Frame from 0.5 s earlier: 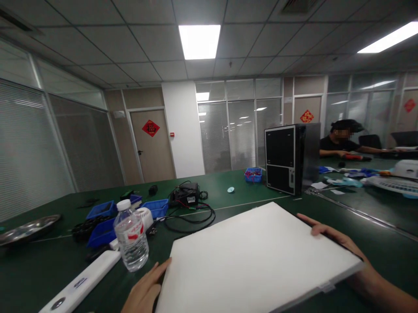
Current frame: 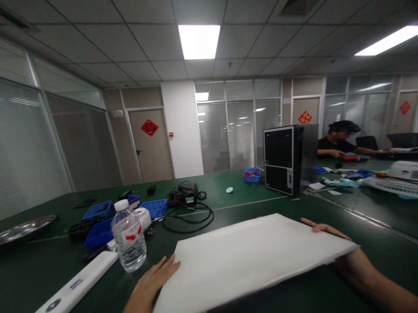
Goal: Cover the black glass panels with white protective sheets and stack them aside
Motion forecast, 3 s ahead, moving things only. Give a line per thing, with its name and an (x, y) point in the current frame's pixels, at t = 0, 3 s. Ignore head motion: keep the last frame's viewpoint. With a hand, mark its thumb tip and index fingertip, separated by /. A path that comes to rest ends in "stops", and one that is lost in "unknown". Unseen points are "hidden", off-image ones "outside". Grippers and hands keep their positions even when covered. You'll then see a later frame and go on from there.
white sheet-covered panel: (243, 254) (352, 238)
right hand: (323, 229)/(311, 234) (277, 294)/(262, 277)

